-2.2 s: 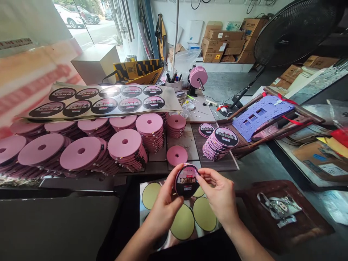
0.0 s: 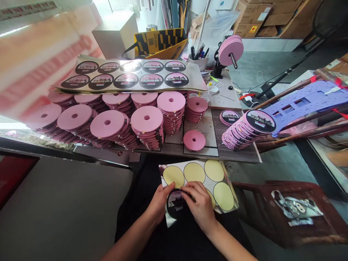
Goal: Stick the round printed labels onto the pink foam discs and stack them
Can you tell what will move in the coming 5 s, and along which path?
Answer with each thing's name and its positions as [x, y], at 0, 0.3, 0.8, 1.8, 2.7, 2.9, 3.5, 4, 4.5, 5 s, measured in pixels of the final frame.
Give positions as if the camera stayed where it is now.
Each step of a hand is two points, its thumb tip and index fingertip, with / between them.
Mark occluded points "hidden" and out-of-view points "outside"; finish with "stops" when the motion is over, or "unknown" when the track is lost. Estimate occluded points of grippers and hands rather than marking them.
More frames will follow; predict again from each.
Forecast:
round black and pink label: [177, 204] [177, 204] [218, 213] [199, 130] [203, 159] [203, 160] [203, 161] [203, 162] stops
pink foam disc: [194, 140] [194, 140] [194, 140] [192, 139] [199, 159] [201, 161] stops
backing sheet with yellow circles: [199, 187] [198, 188] [209, 184] [193, 180] stops
left hand: [177, 182]/[177, 183] [177, 183]/[179, 183] [194, 174]/[195, 177] [187, 142]/[186, 135] [190, 172]/[196, 143] [194, 173]/[198, 145] [197, 173]/[198, 145] [197, 174]/[199, 146] [198, 176]/[199, 146] [203, 165]/[199, 146]
right hand: [185, 190]/[181, 190] [186, 190]/[180, 192] [234, 211]/[226, 213] [207, 130]/[207, 129] [212, 153]/[211, 152] [212, 154]/[212, 152] [213, 155]/[212, 153] [212, 155]/[211, 153] [212, 156]/[210, 155] [211, 154]/[212, 145]

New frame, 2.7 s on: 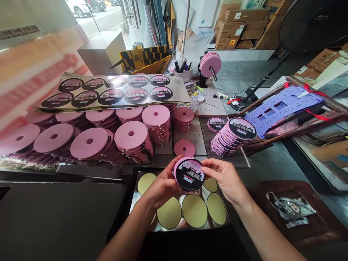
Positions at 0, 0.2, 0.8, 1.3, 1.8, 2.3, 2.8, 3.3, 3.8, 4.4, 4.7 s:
round black and pink label: [190, 175] [191, 176] [192, 177] [191, 177] [192, 178] [190, 177] [251, 117] [242, 123] [239, 125] stops
pink foam disc: [188, 173] [190, 176] [190, 177] [191, 177] [191, 178] [190, 177] [251, 118] [242, 125] hidden hidden hidden
left hand: [179, 190]/[184, 157] [183, 191]/[187, 159] [186, 190]/[187, 158] [186, 192]/[187, 160] [187, 194]/[187, 160] [192, 181]/[188, 160] [178, 180]/[179, 173] [186, 170]/[186, 158] [215, 154]/[213, 138] [212, 151]/[214, 138] [209, 150]/[214, 136]
right hand: [199, 168]/[200, 165] [200, 168]/[200, 166] [200, 169]/[200, 167] [200, 170]/[200, 167] [201, 170]/[199, 168] [200, 168]/[200, 158] [261, 112]/[262, 107] [261, 114]/[250, 115] [248, 128]/[233, 129] [247, 130]/[232, 130] [244, 134]/[232, 133]

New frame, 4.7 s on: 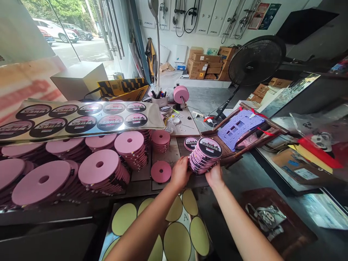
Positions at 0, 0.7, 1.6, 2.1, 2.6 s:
left hand: [189, 172]/[192, 158] [199, 175]/[191, 158] [199, 165]/[192, 160] [199, 163]/[189, 157] unknown
right hand: [216, 155]/[207, 154] [215, 156]/[208, 155] [214, 157]/[209, 155] [219, 156]/[210, 154] [210, 227]/[206, 227]

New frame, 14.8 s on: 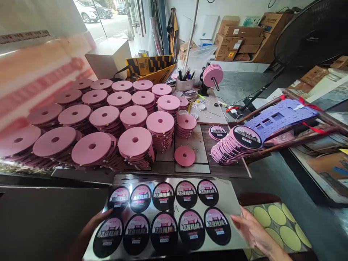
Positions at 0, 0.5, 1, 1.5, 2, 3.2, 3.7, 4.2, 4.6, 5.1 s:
sheet of round printed labels: [165, 215] [167, 210] [170, 207] [167, 206] [164, 200] stops
round black and pink label: [208, 193] [208, 193] [208, 193] [208, 193] [208, 193] [215, 185] [218, 183] [216, 180] [218, 172] [196, 144]
left hand: [118, 203]/[120, 198] [121, 194]/[122, 192] [126, 198]/[127, 199] [175, 195]/[178, 188] [200, 195]/[206, 182] [204, 191]/[210, 181] [204, 190]/[211, 181] [201, 193]/[210, 176] [182, 176]/[186, 163] [182, 162]/[178, 148]
right hand: [231, 212]/[225, 199] [233, 211]/[230, 199] [232, 206]/[229, 198] [213, 187]/[214, 179] [213, 183]/[208, 179] [210, 180]/[203, 176] [212, 176]/[210, 179] [217, 189]/[213, 188] [223, 173]/[222, 170] [201, 151]/[202, 150]

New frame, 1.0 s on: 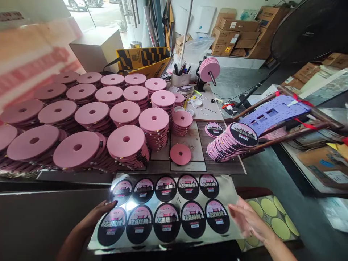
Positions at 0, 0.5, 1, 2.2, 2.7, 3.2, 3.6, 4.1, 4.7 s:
sheet of round printed labels: [166, 208] [163, 207] [160, 202] stops
round black and pink label: [209, 186] [209, 186] [209, 186] [209, 185] [212, 183] [211, 180] [213, 174] [192, 145] [207, 187]
pink foam disc: [181, 154] [181, 154] [181, 154] [181, 154] [181, 154] [181, 154] [181, 154] [180, 155] [184, 178]
left hand: [120, 202]/[121, 202] [171, 197]/[174, 189] [197, 195]/[203, 182] [201, 190]/[206, 180] [201, 189]/[207, 180] [197, 193]/[206, 176] [178, 176]/[183, 163] [178, 162]/[174, 148] [170, 165]/[178, 166]
right hand: [229, 204]/[226, 196] [210, 186]/[211, 177] [209, 182]/[205, 178] [207, 179]/[200, 175] [209, 174]/[206, 177] [214, 188]/[209, 187] [220, 173]/[218, 170] [197, 151]/[198, 149] [211, 173]/[207, 174]

